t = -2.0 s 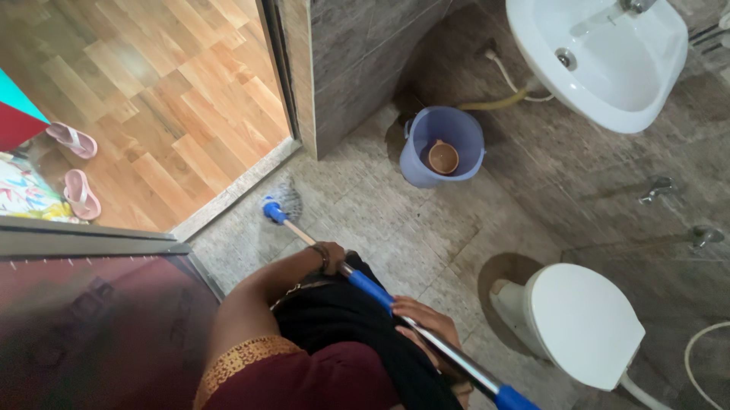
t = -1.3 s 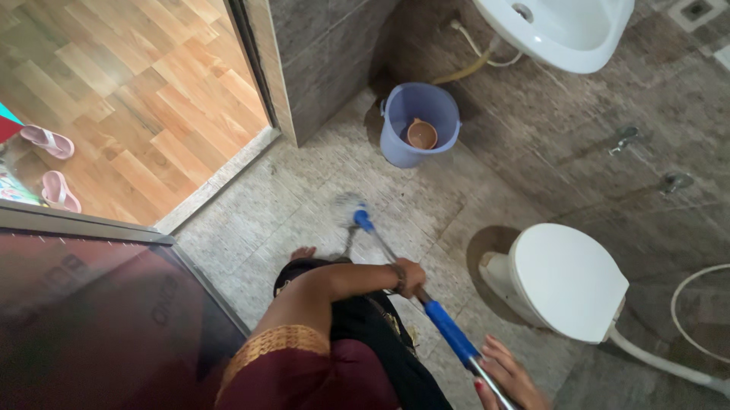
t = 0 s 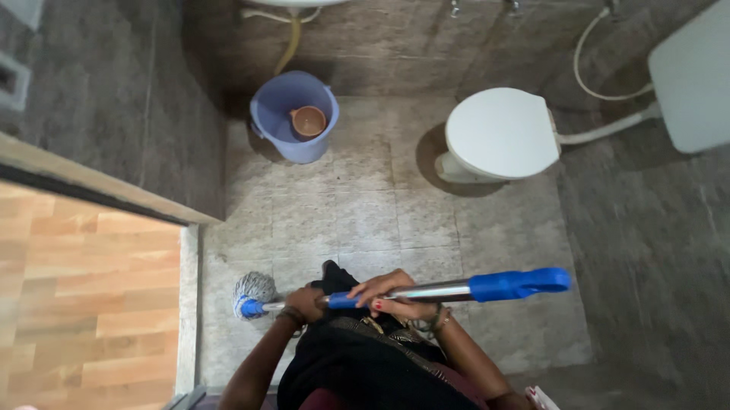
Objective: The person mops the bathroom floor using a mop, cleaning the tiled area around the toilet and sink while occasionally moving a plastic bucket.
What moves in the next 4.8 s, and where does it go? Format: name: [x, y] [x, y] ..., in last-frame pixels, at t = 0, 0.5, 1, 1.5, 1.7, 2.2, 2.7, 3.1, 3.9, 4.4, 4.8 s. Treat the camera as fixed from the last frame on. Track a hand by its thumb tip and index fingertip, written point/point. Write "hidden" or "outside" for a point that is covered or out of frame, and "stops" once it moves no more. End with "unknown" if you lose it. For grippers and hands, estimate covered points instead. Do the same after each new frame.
blue and steel string mop: [342, 301] [406, 289] [344, 290] [283, 331] [299, 325] [421, 332] [456, 295] [369, 303] [413, 312] [365, 312] [305, 332]
left hand: [324, 304]/[321, 301] [381, 277]/[387, 272] [340, 283]/[339, 282] [274, 331]/[273, 327] [280, 330]/[280, 326] [380, 320]/[380, 318] [428, 278]/[435, 275] [352, 301]/[351, 295] [373, 293]/[379, 289] [352, 299]/[350, 296] [291, 328]/[287, 327]
right hand: [371, 306]/[360, 303] [425, 338]/[416, 315] [350, 335]/[344, 314] [297, 347]/[287, 339] [313, 333]/[306, 328] [464, 366]/[444, 341] [468, 339]/[468, 318] [401, 333]/[392, 319] [446, 362]/[434, 336] [379, 361]/[371, 334] [318, 365]/[305, 342]

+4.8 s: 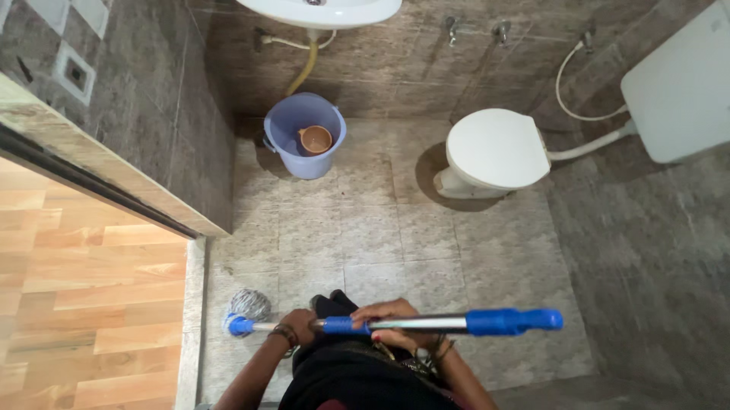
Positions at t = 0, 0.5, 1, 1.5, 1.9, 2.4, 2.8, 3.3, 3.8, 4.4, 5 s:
blue and steel string mop: [341, 326] [425, 321] [463, 313] [371, 320] [397, 307] [473, 295] [455, 285] [376, 292] [439, 276] [372, 249] [319, 266]
left hand: [318, 329]/[313, 329] [372, 318]/[376, 314] [417, 301]/[424, 299] [327, 333]/[332, 328] [349, 315]/[347, 311] [435, 284]/[440, 279] [421, 280]/[424, 277] [335, 295]/[333, 293] [394, 275]/[398, 269] [360, 247]/[363, 241] [299, 265]/[300, 264]
right hand: [373, 343]/[357, 324] [461, 331]/[454, 322] [486, 340]/[481, 315] [400, 329]/[386, 315] [431, 313]/[423, 300] [507, 330]/[506, 315] [491, 308]/[492, 298] [416, 298]/[411, 283] [471, 280]/[471, 270] [370, 274]/[368, 267] [343, 283]/[335, 273]

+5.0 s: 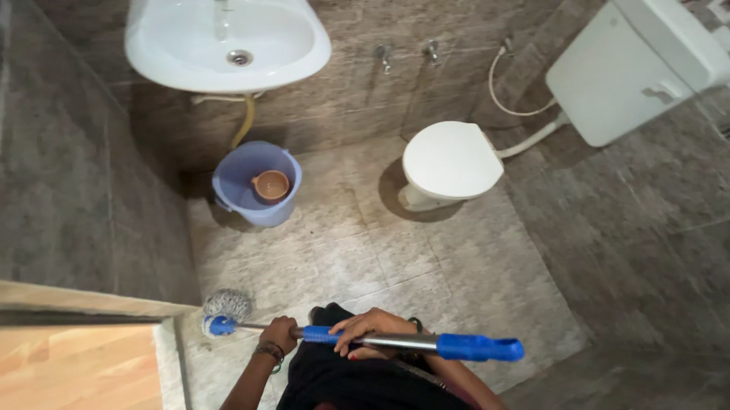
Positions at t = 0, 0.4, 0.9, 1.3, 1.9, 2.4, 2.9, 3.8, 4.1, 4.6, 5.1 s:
blue and steel string mop: [319, 334] [383, 329] [496, 326] [471, 314] [477, 324] [454, 351] [351, 372] [504, 353] [491, 343] [397, 351] [458, 343]
left hand: [296, 330]/[297, 329] [347, 325]/[346, 319] [456, 315]/[462, 313] [429, 315]/[433, 312] [416, 328]/[414, 322] [420, 348]/[424, 341] [320, 379]/[320, 373] [444, 341]/[449, 335] [443, 334]/[448, 328] [352, 362]/[350, 357] [400, 349]/[398, 342]
right hand: [352, 360]/[340, 350] [420, 351]/[414, 345] [530, 358]/[531, 337] [529, 340]/[523, 327] [541, 342]/[530, 332] [504, 408]/[494, 388] [380, 391]/[367, 380] [551, 387]/[547, 369] [527, 384]/[525, 365] [441, 364]/[428, 352] [508, 361]/[498, 344]

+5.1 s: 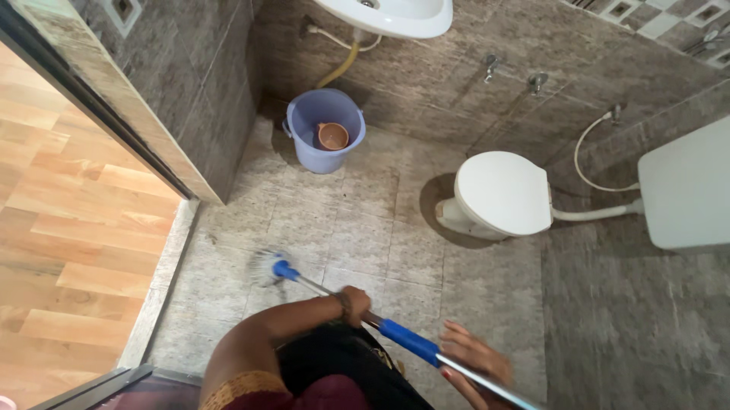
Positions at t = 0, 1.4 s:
blue and steel string mop: [409, 341] [343, 313]
left hand: [357, 324]/[359, 318] [306, 304]/[304, 300]
right hand: [443, 369]/[443, 350] [373, 339]/[370, 321]

